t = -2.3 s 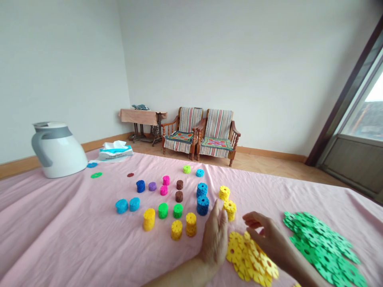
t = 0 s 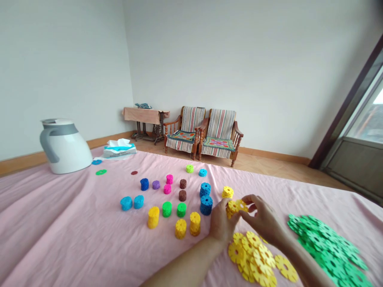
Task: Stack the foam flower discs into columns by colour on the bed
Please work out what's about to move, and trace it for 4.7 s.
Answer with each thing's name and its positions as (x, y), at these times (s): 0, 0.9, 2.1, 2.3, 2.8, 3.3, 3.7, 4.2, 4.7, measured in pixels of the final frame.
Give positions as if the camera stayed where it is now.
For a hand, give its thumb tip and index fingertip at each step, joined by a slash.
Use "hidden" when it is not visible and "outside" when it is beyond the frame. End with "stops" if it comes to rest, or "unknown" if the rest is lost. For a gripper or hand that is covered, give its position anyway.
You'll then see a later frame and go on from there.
yellow flower disc: hidden (264, 232) (234, 205) (234, 205) (234, 205) hidden hidden hidden hidden
yellow flower disc: hidden hidden hidden (252, 238) (256, 231) (235, 205) stops
left hand: (240, 212)/(236, 202) (240, 214)/(233, 199) (240, 215)/(231, 197) (239, 214)/(232, 195) (239, 214)/(231, 197) (240, 213)/(234, 200) (240, 213)/(233, 198) (241, 213)/(236, 206) (227, 223)/(226, 194)
right hand: (244, 210)/(243, 205) (267, 238)/(264, 233) (247, 209)/(248, 213) (256, 236)/(251, 229) (252, 226)/(261, 229) (238, 203)/(242, 205) (244, 202)/(243, 204) (239, 207)/(234, 211) (256, 248)/(250, 238)

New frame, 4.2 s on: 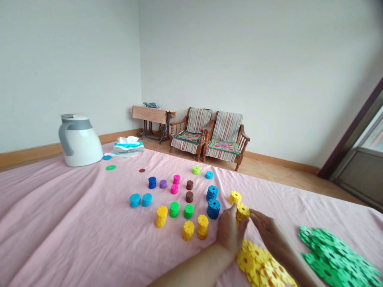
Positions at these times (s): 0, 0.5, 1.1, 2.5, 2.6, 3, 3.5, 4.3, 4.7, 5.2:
left hand: (251, 219)/(245, 211) (235, 229)/(235, 199) (234, 225)/(235, 202) (235, 223)/(234, 204) (235, 225)/(234, 204) (235, 226)/(236, 206) (238, 227)/(237, 203) (236, 226)/(238, 199) (229, 263)/(245, 248) (233, 270)/(241, 261)
right hand: (248, 213)/(242, 217) (266, 257)/(259, 246) (256, 227)/(253, 216) (245, 226)/(243, 203) (246, 226)/(244, 203) (245, 223)/(244, 204) (248, 227)/(244, 214) (256, 254)/(253, 246) (259, 263)/(253, 261) (256, 278)/(242, 258)

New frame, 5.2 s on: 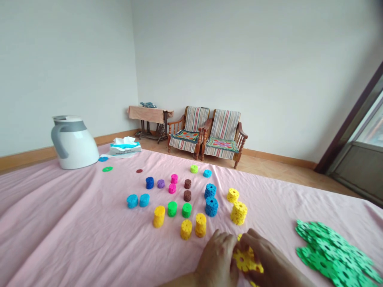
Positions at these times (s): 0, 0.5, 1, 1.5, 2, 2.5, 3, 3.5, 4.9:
yellow flower disc: (243, 259) (241, 249) (238, 244) (242, 188) (233, 191) (233, 192) (233, 192) (233, 192) hidden
yellow flower disc: hidden hidden hidden (243, 242) (243, 242) (243, 242) (243, 242) (246, 246) (234, 190)
left hand: (231, 267)/(239, 257) (233, 257)/(239, 255) (232, 241)/(231, 235) (235, 271)/(247, 269) (239, 275)/(248, 272) (232, 267)/(242, 268) (223, 262)/(231, 263) (223, 260)/(233, 264) (223, 262)/(234, 266)
right hand: (254, 274)/(239, 254) (241, 254)/(238, 253) (239, 252)/(229, 234) (238, 193)/(238, 187) (232, 195)/(231, 188) (241, 189)/(241, 187) (248, 249)/(244, 237) (245, 251)/(245, 245) (234, 193)/(233, 189)

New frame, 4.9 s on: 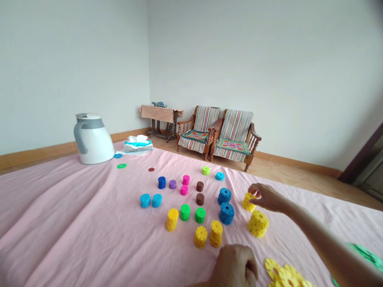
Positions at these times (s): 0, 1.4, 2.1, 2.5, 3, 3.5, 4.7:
yellow flower disc: hidden hidden hidden (270, 258) (246, 257) (245, 257) hidden
left hand: (243, 278)/(256, 285) (245, 280)/(261, 279) (242, 273)/(259, 271) (236, 254)/(251, 253) (234, 265)/(251, 268) (237, 286)/(243, 285) (233, 279)/(233, 285)

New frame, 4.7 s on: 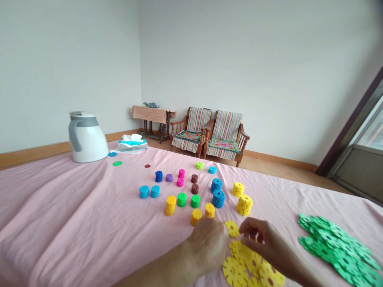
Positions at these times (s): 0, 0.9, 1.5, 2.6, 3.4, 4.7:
left hand: (222, 245)/(222, 250) (216, 254)/(217, 258) outside/(242, 257) (236, 241)/(237, 233) (235, 235)/(234, 230) (250, 242)/(248, 230)
right hand: (245, 238)/(242, 238) (233, 232)/(230, 224) (260, 268)/(244, 244) (262, 222)/(265, 231) (263, 223)/(264, 231) (254, 223)/(258, 228)

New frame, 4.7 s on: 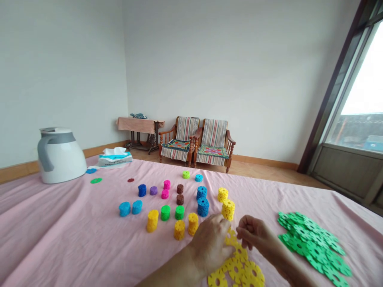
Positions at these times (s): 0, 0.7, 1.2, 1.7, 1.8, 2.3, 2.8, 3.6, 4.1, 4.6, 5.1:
yellow flower disc: (232, 238) (220, 237) (218, 237) hidden hidden hidden hidden hidden hidden hidden hidden
yellow flower disc: hidden hidden hidden (223, 242) (227, 232) (220, 235) (221, 238) (221, 238) (221, 238) hidden hidden
yellow flower disc: hidden hidden hidden hidden (240, 251) (240, 251) (240, 251) (240, 250) (233, 234) (221, 234) (222, 237)
left hand: (233, 249)/(231, 236) (220, 239)/(219, 239) (209, 237)/(216, 233) (210, 234)/(214, 238) (211, 237)/(215, 237) (216, 238)/(222, 223) (216, 242)/(228, 242) (221, 247)/(228, 241) (218, 245)/(229, 233) (213, 237)/(220, 236) (215, 239)/(218, 236)
right hand: (236, 229)/(241, 233) (241, 224)/(243, 230) (230, 236)/(227, 231) (227, 237)/(226, 237) (229, 228)/(231, 231) (225, 228)/(226, 232) (239, 218)/(241, 225) (249, 259)/(241, 248) (236, 233)/(239, 234) (223, 228)/(226, 230) (235, 220)/(236, 224)

